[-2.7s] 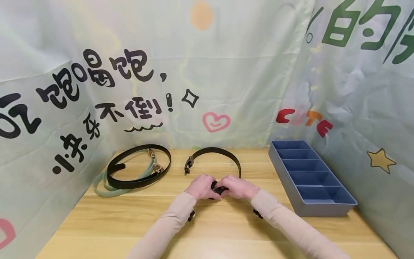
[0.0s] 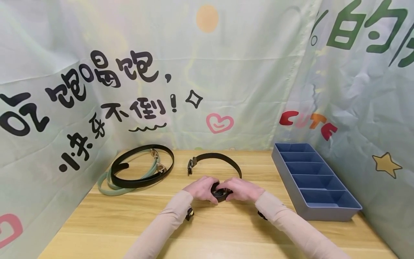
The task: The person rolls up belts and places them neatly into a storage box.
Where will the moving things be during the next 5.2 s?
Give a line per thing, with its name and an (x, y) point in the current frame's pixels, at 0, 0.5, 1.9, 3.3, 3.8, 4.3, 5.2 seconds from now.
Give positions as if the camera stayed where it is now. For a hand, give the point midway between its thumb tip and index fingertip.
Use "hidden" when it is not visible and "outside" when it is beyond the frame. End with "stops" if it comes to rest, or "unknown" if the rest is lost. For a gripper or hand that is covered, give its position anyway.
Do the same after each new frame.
right hand: (224, 197) (224, 196) (244, 177) (219, 198) (221, 197) stops

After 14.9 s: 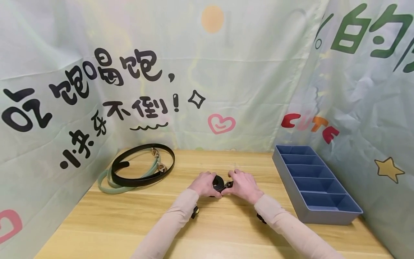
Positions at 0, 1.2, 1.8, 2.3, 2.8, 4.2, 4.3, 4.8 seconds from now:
black belt with dark buckle: (221, 185) (222, 185) (223, 184) (228, 180) (233, 175) (306, 160) (307, 163) (304, 168)
left hand: (223, 187) (223, 188) (225, 184) (230, 180) (236, 180) (305, 201) (307, 204) (308, 206)
right hand: (229, 186) (224, 191) (226, 180) (230, 177) (238, 172) (312, 157) (313, 160) (313, 169)

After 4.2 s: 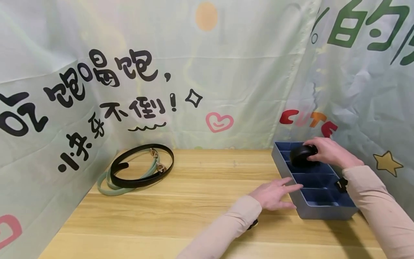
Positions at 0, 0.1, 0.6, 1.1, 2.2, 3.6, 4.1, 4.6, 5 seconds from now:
black belt with dark buckle: (304, 157) (306, 159) (303, 165) (302, 165) stops
left hand: (304, 197) (306, 200) (307, 202) (307, 202) (297, 196) (180, 167) (133, 165) (116, 174) (123, 169)
right hand: (310, 153) (312, 156) (311, 165) (310, 166) (293, 161) (235, 186) (212, 191) (185, 190) (175, 192)

